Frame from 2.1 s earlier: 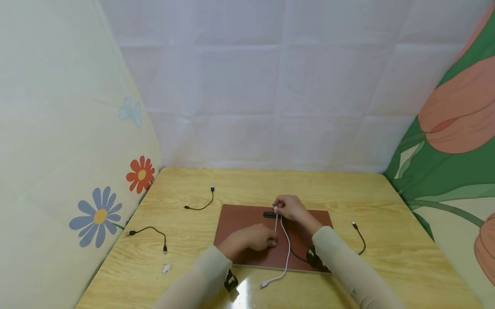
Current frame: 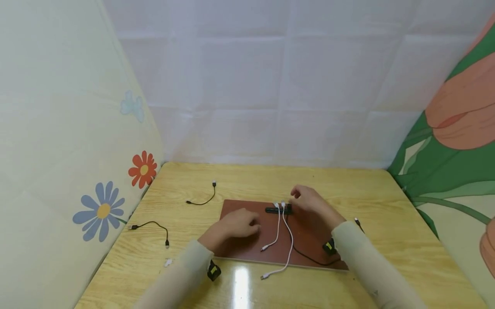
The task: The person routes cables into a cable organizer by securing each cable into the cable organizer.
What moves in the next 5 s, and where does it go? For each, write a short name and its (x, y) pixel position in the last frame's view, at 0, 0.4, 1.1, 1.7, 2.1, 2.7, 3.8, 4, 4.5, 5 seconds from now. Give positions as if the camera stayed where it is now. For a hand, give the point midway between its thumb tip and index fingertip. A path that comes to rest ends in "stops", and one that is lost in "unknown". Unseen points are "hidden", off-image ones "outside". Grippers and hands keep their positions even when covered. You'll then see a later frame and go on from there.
short black cable: (207, 202) (207, 202) (208, 200) (211, 199) (211, 199) (212, 196) (220, 187) (226, 189) (244, 192) (260, 200)
left hand: (260, 230) (237, 209) (212, 200) (207, 201) (208, 201) (208, 201) (226, 190) (232, 192) (249, 196) (261, 203)
right hand: (293, 199) (302, 206) (303, 223) (303, 224) (303, 223) (303, 223) (302, 222) (301, 215) (279, 199) (268, 191)

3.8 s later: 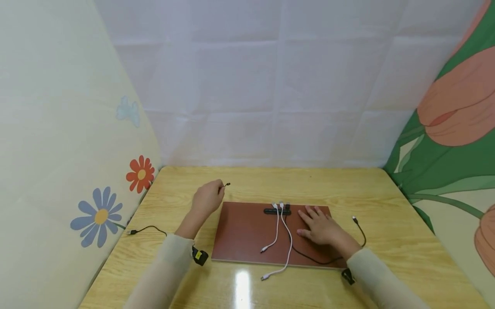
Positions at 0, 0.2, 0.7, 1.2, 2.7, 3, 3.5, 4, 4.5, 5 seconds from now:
short black cable: (219, 189) (225, 191) (243, 193) (258, 201) (270, 219) (272, 219) (272, 220) (273, 220) (273, 221) (270, 232)
left hand: (225, 192) (231, 194) (247, 197) (260, 204) (268, 232) (270, 235) (272, 236) (275, 237) (272, 238) (258, 233)
right hand: (301, 222) (300, 215) (277, 199) (266, 192) (273, 207) (273, 207) (273, 206) (274, 206) (273, 204) (285, 200)

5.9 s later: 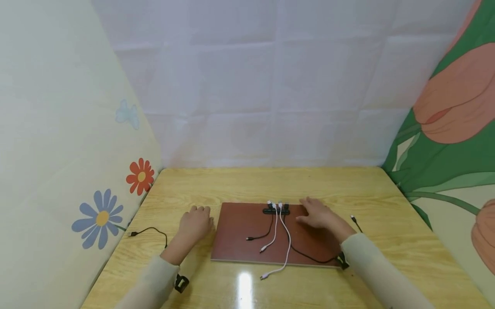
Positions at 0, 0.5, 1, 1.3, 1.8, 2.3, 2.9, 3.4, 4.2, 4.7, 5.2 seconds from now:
short black cable: (154, 228) (154, 228) (153, 230) (153, 232) (154, 233) (150, 241) (148, 230) (159, 220) (220, 202) (244, 202) (254, 204)
left hand: (210, 220) (174, 222) (149, 228) (141, 231) (145, 234) (146, 229) (150, 233) (165, 223) (221, 202) (245, 203) (256, 207)
right hand: (301, 210) (300, 218) (302, 222) unknown

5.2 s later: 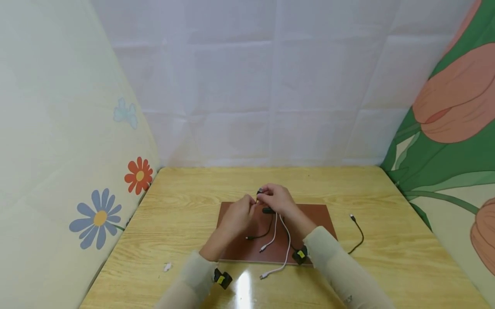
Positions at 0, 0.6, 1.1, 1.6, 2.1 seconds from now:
short black cable: (254, 203) (261, 213) (264, 219) (265, 219) hidden
left hand: (256, 206) (261, 226) stops
right hand: (260, 197) (267, 204) stops

